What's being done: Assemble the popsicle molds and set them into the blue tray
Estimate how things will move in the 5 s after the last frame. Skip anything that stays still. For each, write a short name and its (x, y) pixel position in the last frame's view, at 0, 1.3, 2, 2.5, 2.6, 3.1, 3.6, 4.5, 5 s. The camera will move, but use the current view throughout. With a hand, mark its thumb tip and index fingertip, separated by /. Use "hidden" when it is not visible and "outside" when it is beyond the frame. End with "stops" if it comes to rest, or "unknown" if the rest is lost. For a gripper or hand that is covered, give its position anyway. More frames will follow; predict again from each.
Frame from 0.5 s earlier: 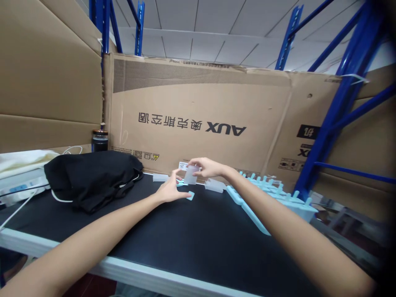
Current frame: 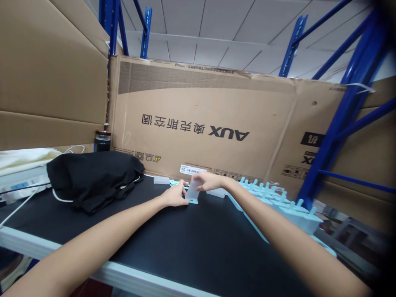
translucent popsicle mold cup: (194, 189) (174, 180) (172, 187) (174, 186) (174, 187) (176, 188) (205, 192) (270, 200) (268, 214)
light blue mold lid: (193, 201) (170, 169) (174, 177) (176, 177) (176, 178) (177, 178) (172, 178) (275, 187) (268, 202)
light blue popsicle stick: hidden hidden hidden (182, 166) (180, 166) (180, 173) (211, 174) (282, 178) hidden
left hand: (189, 203)/(188, 187) (172, 174)/(169, 167) (176, 188)/(174, 176) (178, 188)/(178, 181) (179, 188)/(178, 181) (179, 189)/(179, 181) (179, 194)/(175, 191) (166, 187)/(165, 181) (166, 186)/(165, 181)
right hand: (199, 190)/(193, 186) (190, 191)/(186, 180) (192, 182)/(188, 179) (180, 174)/(180, 163) (179, 175)/(179, 164) (176, 177)/(174, 170) (171, 179)/(174, 167) (268, 189)/(267, 186) (265, 207)/(268, 205)

